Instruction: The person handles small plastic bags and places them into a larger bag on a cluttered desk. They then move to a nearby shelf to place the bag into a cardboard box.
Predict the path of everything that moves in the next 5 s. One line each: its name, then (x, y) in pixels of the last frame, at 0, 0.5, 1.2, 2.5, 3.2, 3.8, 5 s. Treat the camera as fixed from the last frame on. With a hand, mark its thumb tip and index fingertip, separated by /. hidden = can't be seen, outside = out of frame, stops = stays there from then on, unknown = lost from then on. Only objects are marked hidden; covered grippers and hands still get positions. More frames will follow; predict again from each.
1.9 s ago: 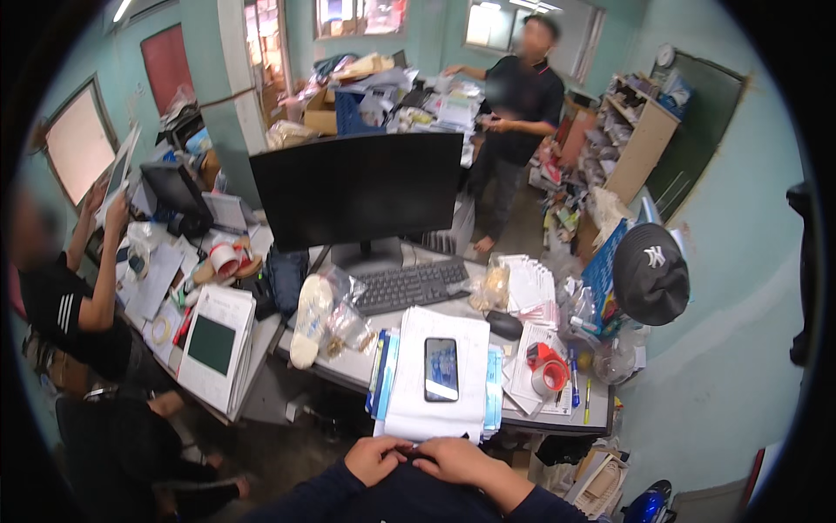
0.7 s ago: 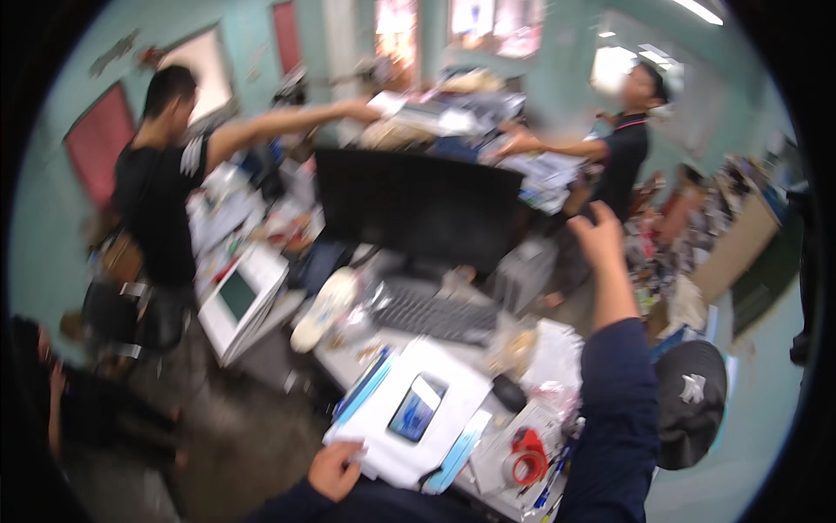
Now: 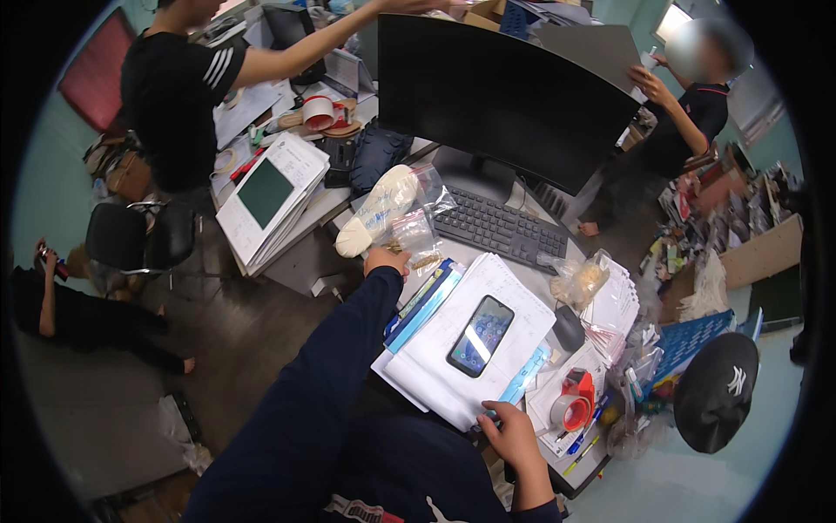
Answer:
small clear zip bag with red seal: hidden hidden (312, 291) (516, 352) (456, 290) (458, 318) (434, 320)
clear zip bag with dark pieces: hidden hidden hidden (647, 350) (571, 338) (570, 346) (570, 346)
left hand: (406, 256)/(401, 262) (399, 298)/(397, 285) (299, 296)/(306, 292) (503, 341)/(500, 344) (448, 279)/(448, 284) (439, 313)/(436, 313) (431, 319)/(429, 318)
right hand: (480, 419)/(485, 406) (445, 252)/(450, 239) (464, 218)/(476, 212) (640, 355)/(638, 355) (580, 349)/(579, 346) (638, 354)/(645, 346) (535, 368)/(544, 369)

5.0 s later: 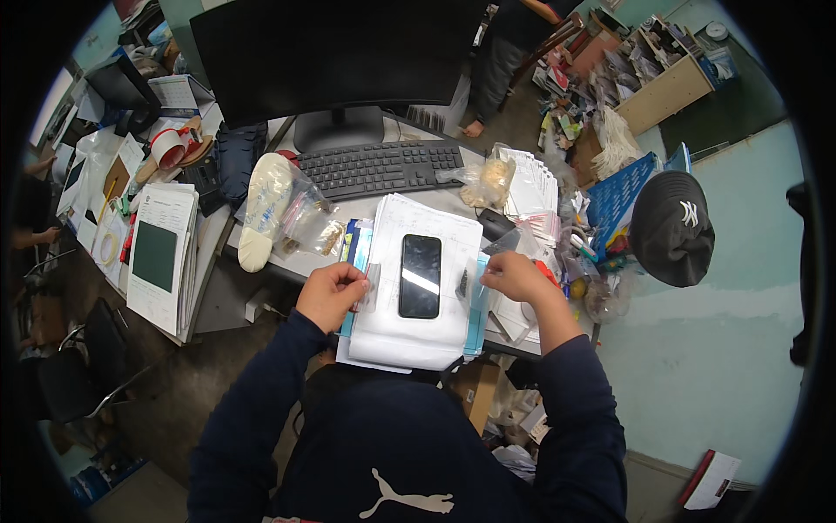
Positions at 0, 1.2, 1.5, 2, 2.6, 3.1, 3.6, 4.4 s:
small clear zip bag with red seal: (367, 286) (395, 282) (421, 310) (421, 310) (421, 310) (421, 310) (421, 310) (411, 283)
small clear zip bag with thin metal pieces: (472, 282) (476, 280) (468, 288) (455, 284) (475, 308) (477, 275) (365, 261) (346, 260)
left hand: (364, 287)/(362, 287) (393, 294)/(390, 292) (461, 310)/(452, 292) (459, 286)/(453, 292) (477, 298)/(463, 301) (468, 307)/(478, 222) (376, 281)/(363, 237) (347, 290)/(342, 241)
right hand: (486, 280)/(494, 277) (491, 288)/(487, 275) (465, 268)/(468, 271) (453, 300)/(463, 292) (478, 302)/(482, 308) (485, 282)/(491, 292) (415, 252)/(430, 264) (420, 298)/(434, 274)

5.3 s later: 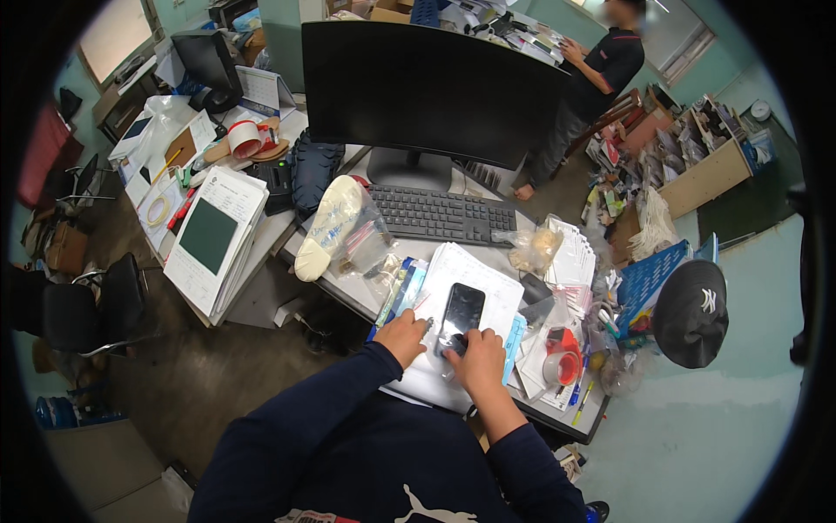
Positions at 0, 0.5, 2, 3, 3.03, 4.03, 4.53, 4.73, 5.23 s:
small clear zip bag with red seal: (447, 357) (440, 347) (429, 356) (462, 344) (460, 343) (491, 348) (493, 337) stops
small clear zip bag with thin metal pieces: hidden hidden hidden hidden hidden (407, 277) (418, 289) (443, 310) (465, 332)
left hand: (423, 349)/(422, 327) (450, 381)/(436, 366) (425, 359)/(412, 351) (454, 357)/(466, 325) (458, 357)/(467, 323) (385, 325)/(411, 279) (412, 313)/(430, 274) (436, 336)/(449, 287) (464, 361)/(472, 311)
right hand: (451, 353)/(467, 341) (449, 345)/(454, 342) (432, 358)/(442, 366) (458, 357)/(481, 317) (453, 362)/(477, 317) (484, 360)/(486, 335) (481, 348)/(488, 324) (482, 342)/(491, 312) (493, 346)/(496, 317)

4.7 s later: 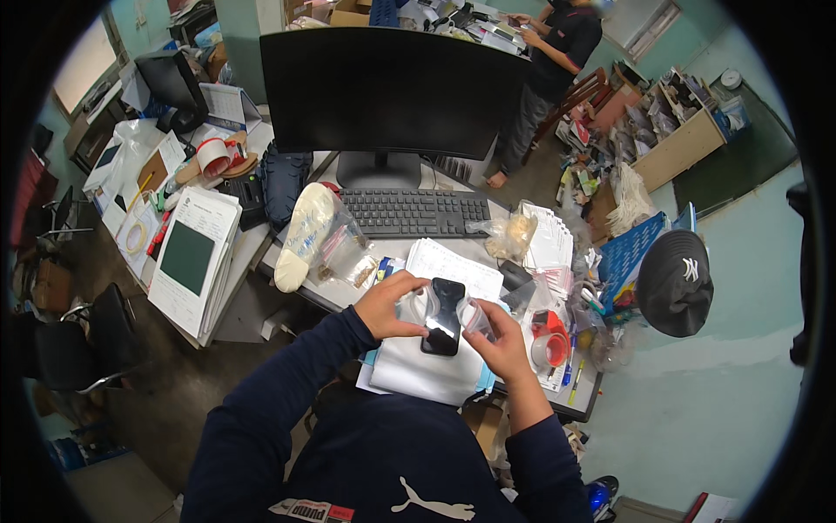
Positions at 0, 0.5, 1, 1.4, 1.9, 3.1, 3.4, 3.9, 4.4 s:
small clear zip bag with red seal: (477, 322) (477, 323) (484, 322) (485, 317) (535, 322) (578, 319) hidden hidden hidden
small clear zip bag with thin metal pieces: (425, 306) (448, 326) (460, 326) (461, 321) (441, 316) (473, 327) (482, 337) (403, 338) (424, 317)
white printed paper sheet: hidden hidden hidden hidden hidden (574, 134) (539, 221) (498, 311) (500, 317)
left hand: (420, 332)/(428, 283) (450, 354)/(453, 304) (461, 353)/(463, 305) (466, 348)/(464, 298) (444, 343)/(439, 289) (478, 356)/(475, 305) (486, 367)/(482, 309) (423, 360)/(397, 303) (431, 339)/(419, 290)
right hand: (466, 334)/(472, 303) (478, 337)/(477, 307) (492, 338)/(487, 305) (493, 332)/(484, 298) (553, 315)/(523, 294) (576, 320)/(590, 308) (575, 240)/(579, 241) (524, 302)/(523, 291) (438, 326)/(440, 320)

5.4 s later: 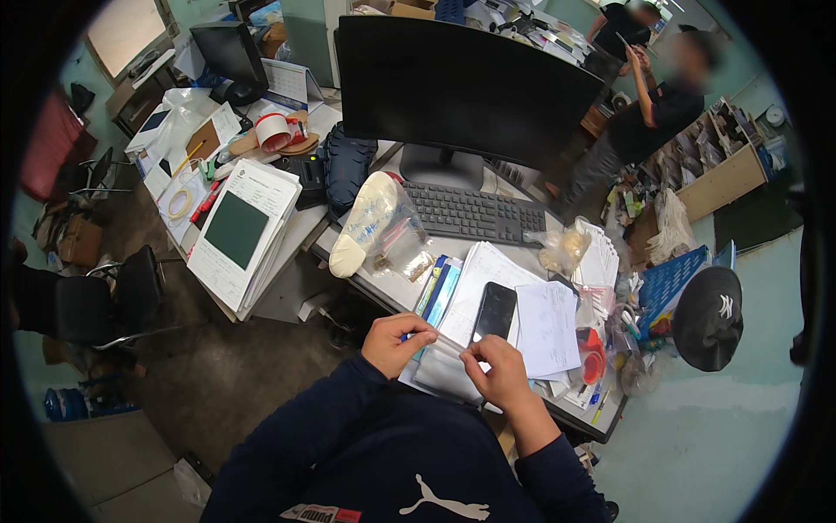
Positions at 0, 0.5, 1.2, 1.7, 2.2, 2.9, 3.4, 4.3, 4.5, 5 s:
small clear zip bag with thin metal pieces: (443, 348) (378, 332) (361, 304) (390, 224) (388, 222) (388, 222) (388, 222) hidden hidden hidden
clear zip bag with a brown strip: (404, 246) (403, 246) (458, 215) (480, 225) (494, 234) (580, 279) (514, 321) (343, 314) (357, 309) (445, 308)
tiny zip bag with gold parts: (418, 267) hidden hidden hidden (464, 269) (503, 280) (490, 327) (450, 230) (457, 235) (457, 235)
left hand: (430, 334)/(432, 333) (356, 337)/(358, 332) (347, 304)/(348, 300) (388, 234)/(382, 222) (463, 252)/(453, 255) (508, 251)/(502, 254) (501, 329)/(497, 322) (330, 302)/(332, 299) (348, 294)/(350, 293) (438, 293)/(436, 291)
right hand: (467, 357)/(474, 358) (417, 262)/(419, 240) (480, 214)/(477, 205) (499, 224)/(493, 216) (508, 236)/(506, 238) (596, 270)/(592, 269) (530, 321)/(523, 323) (448, 238)/(460, 235) (536, 283)/(541, 275) (634, 345)/(635, 345)

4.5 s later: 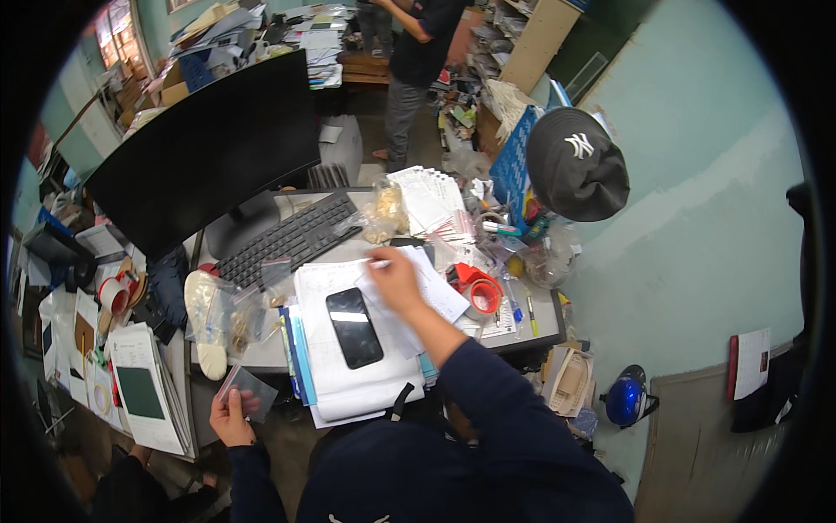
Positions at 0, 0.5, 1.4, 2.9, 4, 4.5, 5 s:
clear zip bag with a brown strip: (247, 395) (298, 351) (321, 354) (317, 375) (302, 382) (296, 373) (235, 317)
white printed paper sheet: (425, 290) (425, 290) (425, 290) (425, 290) (379, 307) stops
crinkled clear plastic bag: hidden hidden (510, 247) (483, 266) (483, 266) hidden hidden
left hand: (231, 390)/(234, 386) (281, 345)/(282, 342) (305, 349)/(306, 344) (301, 369)/(301, 368) (291, 376)/(291, 372) (280, 369)/(281, 360) (217, 329)/(221, 312)
right hand: (370, 266)/(372, 255) (521, 243)/(524, 241) (530, 240)/(527, 231) (498, 215)/(497, 218) (409, 304)/(419, 288) (437, 253)/(442, 231) (442, 253)/(445, 245)

